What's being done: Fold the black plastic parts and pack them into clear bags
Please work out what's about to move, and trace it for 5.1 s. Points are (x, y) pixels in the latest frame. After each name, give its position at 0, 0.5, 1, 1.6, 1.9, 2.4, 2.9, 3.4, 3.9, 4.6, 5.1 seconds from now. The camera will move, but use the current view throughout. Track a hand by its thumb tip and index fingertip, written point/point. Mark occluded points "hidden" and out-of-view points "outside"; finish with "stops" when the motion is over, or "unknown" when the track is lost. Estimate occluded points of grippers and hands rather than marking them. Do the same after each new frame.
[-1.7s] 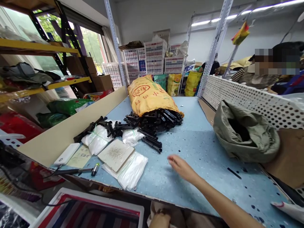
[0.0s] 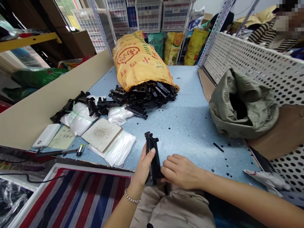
black plastic folding part: (153, 157) (151, 173) (143, 148) (187, 149) stops
black plastic folding part: hidden hidden hidden (133, 131) (152, 148) (148, 142) (174, 153) stops
black plastic folding part: hidden hidden hidden hidden hidden hidden (145, 103) (149, 136) (145, 141) (164, 154) (164, 154)
black plastic folding part: hidden hidden hidden hidden hidden hidden hidden hidden hidden (156, 114) (153, 146)
left hand: (155, 149)/(153, 141) (155, 161)/(160, 163) (151, 154)/(144, 142) (132, 127)/(127, 125) (157, 147)/(150, 135) (149, 136)/(149, 133) (149, 140)/(143, 132) (154, 137)/(146, 127) (144, 135)/(145, 133) (150, 133)/(147, 126) (157, 140)/(158, 138)
right hand: (162, 183)/(165, 175) (164, 158)/(165, 158) (152, 135)/(154, 144) (145, 136)/(147, 139) (156, 136)/(158, 136) (159, 151)/(162, 157) (146, 111)/(142, 108) (155, 125)/(156, 130) (152, 158)/(155, 157) (163, 122)/(160, 124) (159, 138)/(161, 138)

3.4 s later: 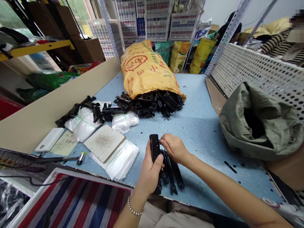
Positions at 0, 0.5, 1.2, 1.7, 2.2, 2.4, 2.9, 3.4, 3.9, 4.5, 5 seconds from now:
black plastic folding part: (155, 155) (149, 159) (173, 163) stops
black plastic folding part: hidden hidden (163, 129) (158, 165) (145, 162) (142, 165) (155, 165) (155, 170) stops
black plastic folding part: hidden hidden hidden hidden hidden hidden (164, 110) (168, 134) (158, 165) (141, 169) (158, 208)
left hand: (160, 154)/(150, 140) (148, 149)/(149, 146) (155, 148)/(152, 138) (163, 159)/(163, 154) (145, 150)/(142, 144) (141, 153)/(141, 151) (154, 158)/(148, 149) (154, 151)/(157, 143) (168, 169)/(165, 162) (142, 161)/(136, 154) (162, 183)/(162, 178)
right hand: (161, 139)/(161, 144) (155, 176)/(159, 175) (168, 135)/(166, 136) (165, 155)/(166, 154) (159, 167)/(162, 171) (163, 123)/(164, 123) (167, 116)/(169, 114) (179, 140)/(175, 152) (165, 153)/(168, 162) (171, 176)/(171, 176) (180, 187)/(166, 173)

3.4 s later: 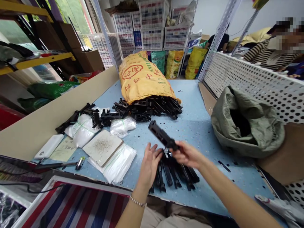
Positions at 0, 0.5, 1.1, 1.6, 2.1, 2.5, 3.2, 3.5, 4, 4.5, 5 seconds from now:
black plastic folding part: (154, 181) (154, 181) (154, 181) (154, 181) (154, 181) (154, 181) (154, 181) (163, 159) (161, 161) stops
black plastic folding part: (163, 136) (153, 165) (138, 171) (153, 208) (155, 167) (169, 152) (212, 151) (197, 161) (200, 161) (158, 167) (137, 160)
stack of clear plastic bags: (119, 163) (119, 163) (119, 163) (119, 163) (120, 158) (119, 156) (131, 161) (130, 167) (127, 163) (118, 162) (118, 162)
left hand: (149, 152)/(152, 146) (162, 168)/(160, 163) (139, 163)/(133, 157) (157, 183)/(158, 179) (125, 170)/(124, 161) (123, 164)/(124, 163) (136, 174)/(136, 167) (154, 170)/(153, 160) (130, 178)/(132, 174) (130, 172)/(128, 176) (130, 168)/(128, 172)
right hand: (173, 142)/(170, 154) (159, 153)/(162, 162) (167, 177)/(167, 177) (175, 188)/(161, 174) (157, 180)/(157, 168) (174, 164)/(172, 155) (220, 159)/(216, 156) (207, 171)/(204, 166) (201, 173)/(196, 172) (157, 182)/(156, 175) (139, 172)/(137, 170)

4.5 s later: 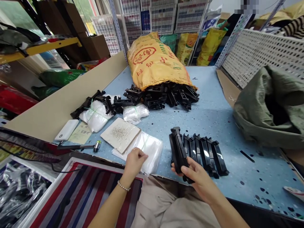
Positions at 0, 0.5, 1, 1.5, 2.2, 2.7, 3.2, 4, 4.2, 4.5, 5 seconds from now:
black plastic folding part: (186, 144) (186, 144) (186, 144) (186, 144) (186, 144) (186, 144) (186, 144) (186, 144) (186, 144) (186, 144) (178, 144)
black plastic folding part: (179, 152) (157, 145) (164, 151) (157, 153) (131, 164) hidden hidden hidden hidden hidden hidden
clear plastic bag: (148, 157) (145, 160) (147, 156) (161, 151) (133, 172) hidden hidden hidden hidden hidden hidden
stack of clear plastic bags: (145, 149) (145, 149) (145, 149) (145, 149) (145, 149) (138, 149) (136, 150) (139, 150) (141, 150) (140, 150) (143, 146)
square speckled tile: (121, 134) (121, 134) (121, 134) (121, 134) (121, 134) (121, 134) (121, 134) (118, 132) (118, 132) (116, 130) (120, 134)
left hand: (147, 156)/(145, 160) (148, 153)/(145, 156) (138, 153)/(144, 144) (156, 184)/(161, 161) (125, 176)/(127, 170) unknown
right hand: (181, 166)/(176, 160) (161, 155)/(157, 154) (164, 157)/(156, 161) (161, 155)/(159, 163) (153, 159)/(147, 156) (144, 160)/(142, 158) (145, 161)/(144, 159) (140, 158)/(132, 149) (135, 161)/(131, 148) (133, 160)/(130, 146) (182, 171)/(173, 159)

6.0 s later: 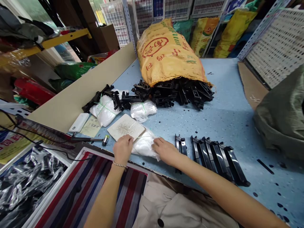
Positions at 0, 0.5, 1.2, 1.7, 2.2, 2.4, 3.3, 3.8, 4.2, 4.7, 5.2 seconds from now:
black plastic folding part: (181, 147) (180, 153) (187, 153) (180, 156) (177, 154) (176, 154) (168, 150) (169, 149) (172, 151) (178, 153) (190, 179)
clear plastic bag: hidden hidden (157, 150) (158, 151) (156, 152) (158, 154) (156, 153) (160, 154) (161, 152) (161, 152) (166, 150)
left hand: (135, 141)/(135, 143) (156, 159)/(153, 148) (158, 158)/(159, 158) (158, 156)/(158, 155) (156, 150)/(152, 150) (159, 158)/(157, 156) (157, 154)/(154, 157) (161, 154)/(155, 153) (164, 157)/(165, 152) (159, 154)/(155, 155) (165, 158)/(168, 144)
right hand: (156, 151)/(152, 149) (182, 157)/(188, 155) (187, 157)/(182, 154) (182, 160)/(175, 159) (179, 158)/(172, 157) (178, 157)/(171, 155) (170, 154)/(167, 157) (173, 154)/(170, 155) (175, 156)/(171, 157) (179, 157)/(176, 159) (193, 175)/(184, 174)

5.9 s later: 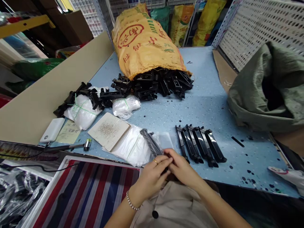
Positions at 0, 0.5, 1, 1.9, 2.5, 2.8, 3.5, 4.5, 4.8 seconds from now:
clear plastic bag: (166, 140) (161, 153) (162, 149) (153, 147) (152, 145) (155, 148) (159, 147) (155, 149) (155, 148)
right hand: (165, 160)/(163, 152) (162, 146)/(157, 141) (169, 142)/(169, 142) (156, 147)/(157, 150) (160, 143)/(160, 149) (159, 144)/(161, 149) (160, 146)/(160, 150) (160, 147)/(158, 144) (161, 143)/(162, 146)

